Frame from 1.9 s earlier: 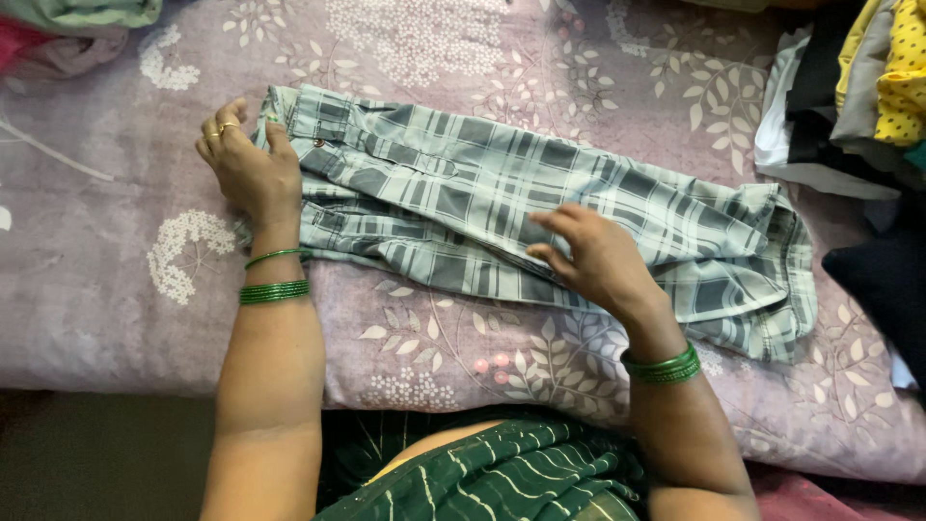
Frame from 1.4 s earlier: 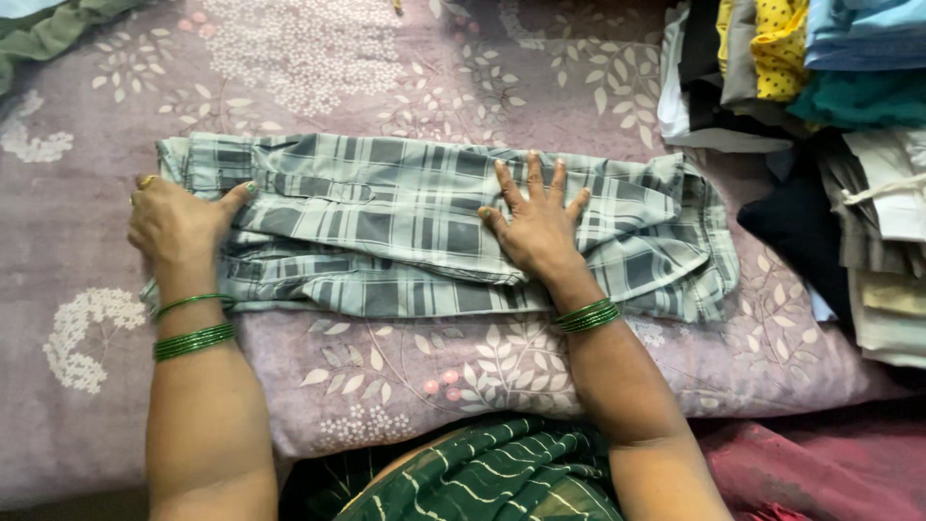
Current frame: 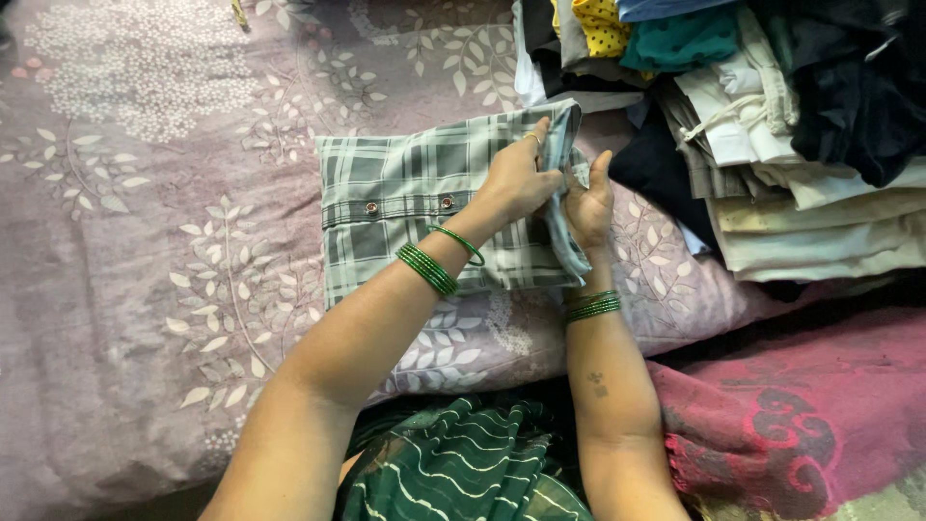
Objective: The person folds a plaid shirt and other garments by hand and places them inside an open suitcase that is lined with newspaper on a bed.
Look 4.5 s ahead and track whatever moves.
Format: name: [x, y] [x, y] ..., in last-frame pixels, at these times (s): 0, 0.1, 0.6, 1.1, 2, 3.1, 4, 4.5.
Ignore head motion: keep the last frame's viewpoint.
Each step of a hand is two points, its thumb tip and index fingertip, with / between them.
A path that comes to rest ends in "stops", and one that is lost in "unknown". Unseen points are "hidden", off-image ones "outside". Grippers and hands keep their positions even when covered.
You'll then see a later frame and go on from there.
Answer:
grey plaid shirt: [449, 203] [451, 203] [456, 191] [461, 215] [522, 201] [526, 191] [520, 197] [400, 128]
left hand: [559, 174]/[540, 111] [571, 184]/[548, 136] [420, 180]/[421, 139] [380, 230]/[317, 178] [515, 163]/[487, 119] [563, 322]/[570, 273] [462, 193]/[464, 169] [354, 103]/[357, 82]
right hand: [611, 154]/[553, 144] [616, 153]/[555, 145] [558, 168]/[564, 101] [595, 174]/[614, 127] [541, 158]/[501, 154] [502, 163]/[501, 138] [524, 157]/[548, 137] [407, 78]/[432, 40]

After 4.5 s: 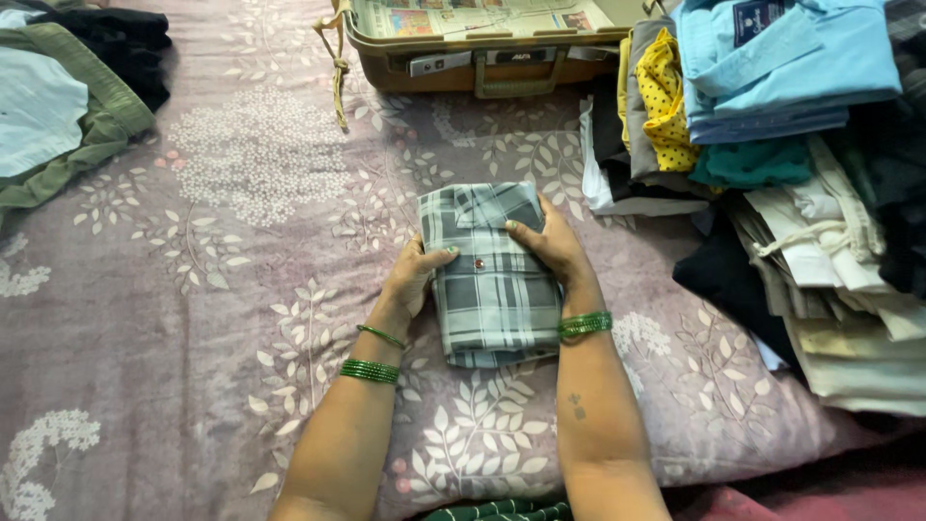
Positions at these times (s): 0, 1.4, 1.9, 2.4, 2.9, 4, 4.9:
grey plaid shirt: [489, 272] [457, 213] [478, 198] [483, 175] [478, 166] [531, 166] [474, 181]
beige hard-shell suitcase: [492, 36] [492, 36] [491, 9] [487, 2] [461, 13] [364, 140] [308, 249]
left hand: [454, 251]/[456, 228] [402, 170]/[412, 161] [418, 53]/[409, 2] [392, 51]/[399, 29] [363, 60]/[365, 39] [259, 258]/[255, 236] [314, 311]/[306, 253]
right hand: [503, 230]/[525, 194] [506, 210]/[495, 186] [526, 197]/[510, 177] [526, 187]/[529, 160] [519, 177]/[526, 149] [587, 197]/[571, 174] [517, 181]/[531, 111]

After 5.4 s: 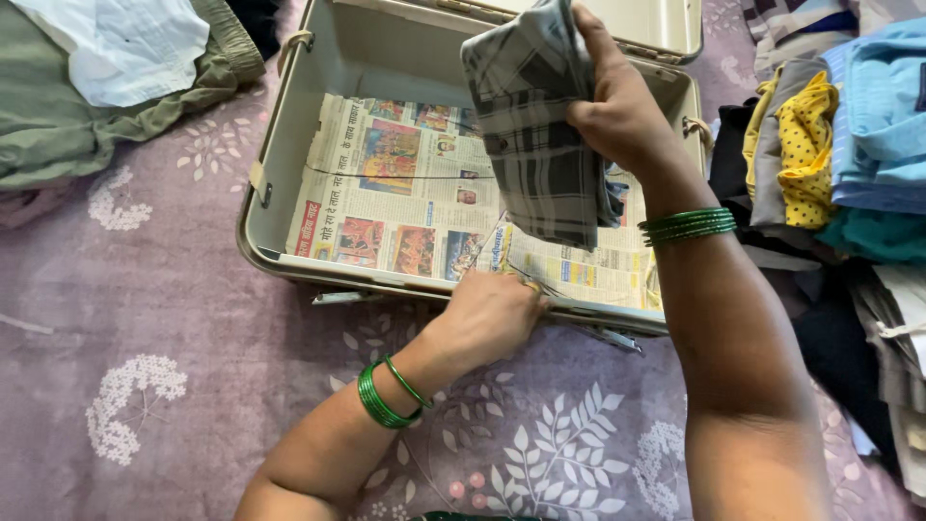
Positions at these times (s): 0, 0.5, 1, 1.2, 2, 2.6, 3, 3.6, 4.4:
grey plaid shirt: [538, 127] [411, 187] [407, 205] [406, 197] [405, 202] [401, 207] [406, 212] [386, 219] [374, 208]
beige hard-shell suitcase: [470, 174] [489, 163] stops
left hand: [545, 306]/[523, 311] [529, 323]/[527, 326] [495, 290]/[494, 289] [427, 224]/[436, 216] [343, 211]/[338, 206] [324, 212]/[340, 199] [337, 203]/[372, 171] [384, 269]/[372, 188] [598, 297]/[613, 207]
right hand: [579, 109]/outside [391, 244]/[322, 223] [457, 163]/[467, 128] [455, 176]/[482, 128] [442, 178]/[462, 147] [449, 192]/[436, 153] [451, 208]/[446, 149] [412, 260]/[384, 190] [595, 120]/[601, 86]

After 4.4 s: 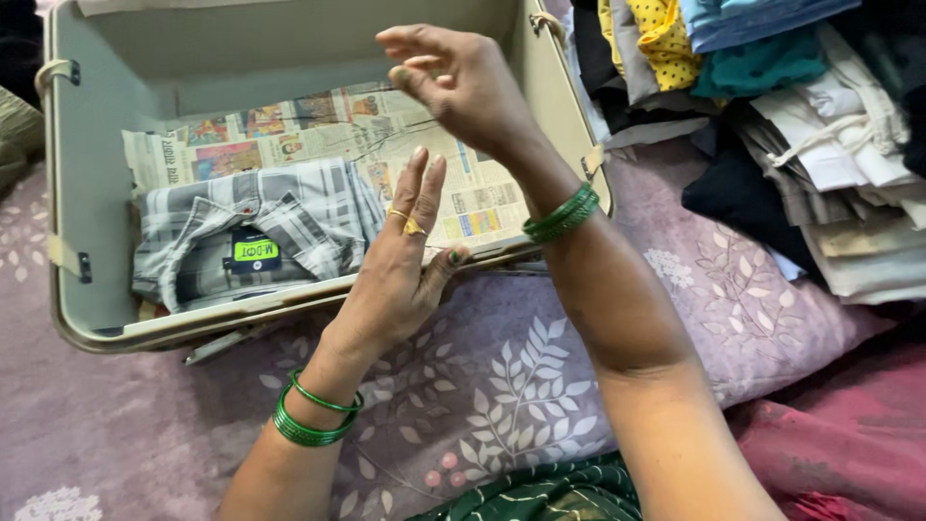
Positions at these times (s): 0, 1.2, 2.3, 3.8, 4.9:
light blue folded shirt: [738, 7] outside outside outside [223, 59]
left hand: [467, 250]/[436, 159] [769, 146]/[781, 96] [717, 94]/[727, 76] [76, 14]/outside [185, 126]/[165, 80]
right hand: [393, 72]/[382, 33] outside outside outside [328, 69]/outside

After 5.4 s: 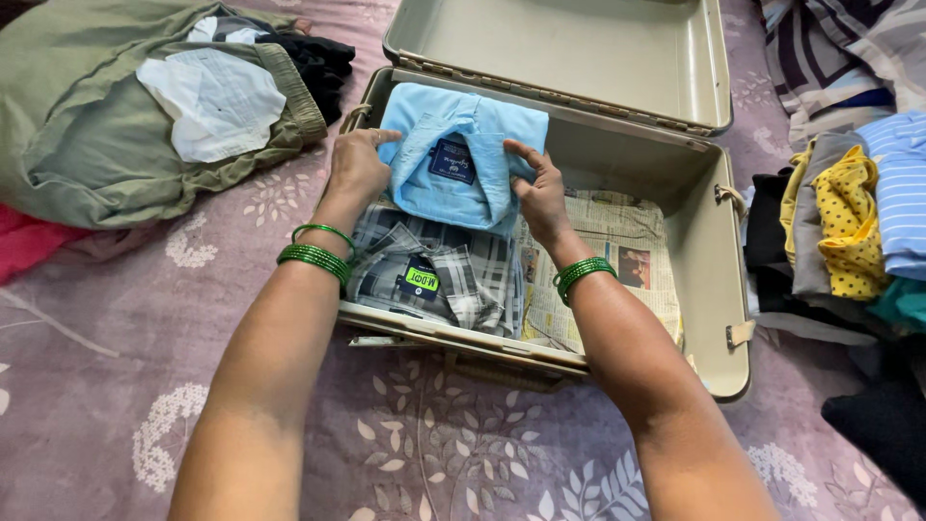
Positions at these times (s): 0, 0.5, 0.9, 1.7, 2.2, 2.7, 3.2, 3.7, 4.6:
beige hard-shell suitcase: [543, 224] [543, 224] [543, 224] [543, 224] [543, 224] [543, 224] [543, 224] [543, 224] [529, 242]
light blue folded shirt: [463, 156] [457, 166] [433, 196] [420, 263] [422, 263] [418, 263] [418, 268] [416, 268] [424, 268]
left hand: [376, 168]/[395, 135] [375, 174]/[395, 143] [349, 179]/[367, 167] [336, 280]/[340, 273] [418, 321]/[431, 202] [409, 329]/[417, 221] [407, 334]/[420, 223] stops
right hand: [510, 179]/[503, 144] [510, 184]/[496, 152] [508, 195]/[503, 161] [497, 285]/[489, 285] [443, 309]/[413, 215] [445, 338]/[408, 235] [438, 344]/[405, 241] [439, 343]/[407, 240] [621, 422]/[637, 398]

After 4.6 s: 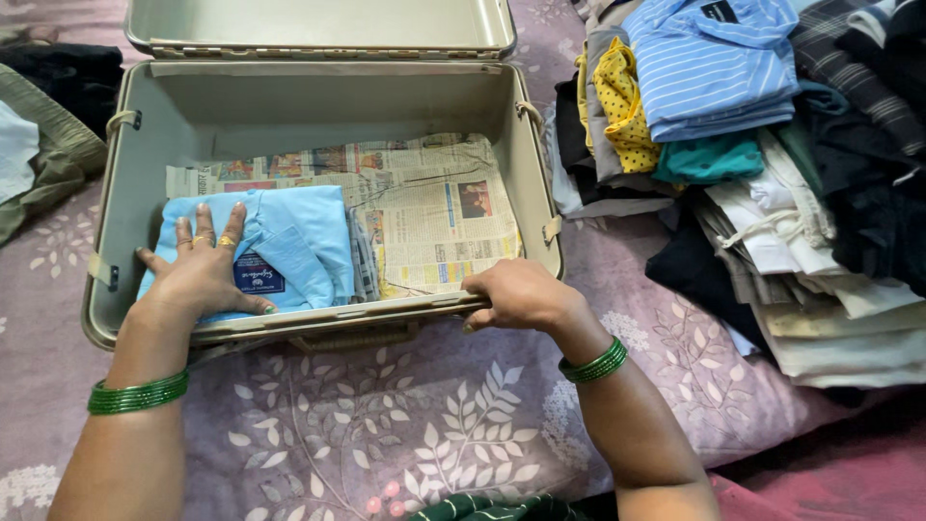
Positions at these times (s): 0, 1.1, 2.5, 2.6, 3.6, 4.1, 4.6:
beige hard-shell suitcase: [326, 195] [379, 201] [333, 219] [328, 218] [335, 208] [334, 211] [341, 198]
light blue folded shirt: [260, 253] [261, 277] stops
left hand: [272, 316]/[241, 204] [402, 281]/[400, 242] [413, 273]/[403, 254] [413, 274]/[401, 255] [416, 284]/[403, 269] [415, 288]/[409, 276] [418, 295]/[424, 268]
right hand: [467, 329]/[481, 302] [508, 331]/[511, 292] [522, 269]/[521, 225] [522, 264]/[531, 209] [541, 224]/[549, 184] [540, 231]/[550, 176] [551, 240]/[552, 199]

